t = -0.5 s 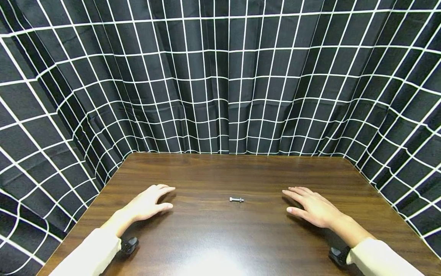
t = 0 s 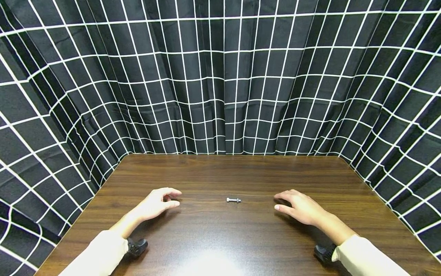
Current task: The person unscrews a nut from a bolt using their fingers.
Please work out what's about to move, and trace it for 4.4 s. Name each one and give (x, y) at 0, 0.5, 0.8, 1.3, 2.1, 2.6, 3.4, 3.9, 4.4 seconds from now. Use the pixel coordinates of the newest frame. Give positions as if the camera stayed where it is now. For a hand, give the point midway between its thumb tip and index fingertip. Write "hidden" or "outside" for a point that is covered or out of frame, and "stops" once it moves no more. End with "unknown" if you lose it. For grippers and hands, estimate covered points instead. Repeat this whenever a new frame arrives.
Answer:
left hand: (184, 199) (195, 196) (203, 197) (211, 198) (224, 199) (230, 198) (232, 201) (232, 201) (231, 195)
right hand: (279, 202) (270, 197) (264, 197) (257, 198) (248, 200) (246, 201) (245, 203) (245, 202) (242, 194)

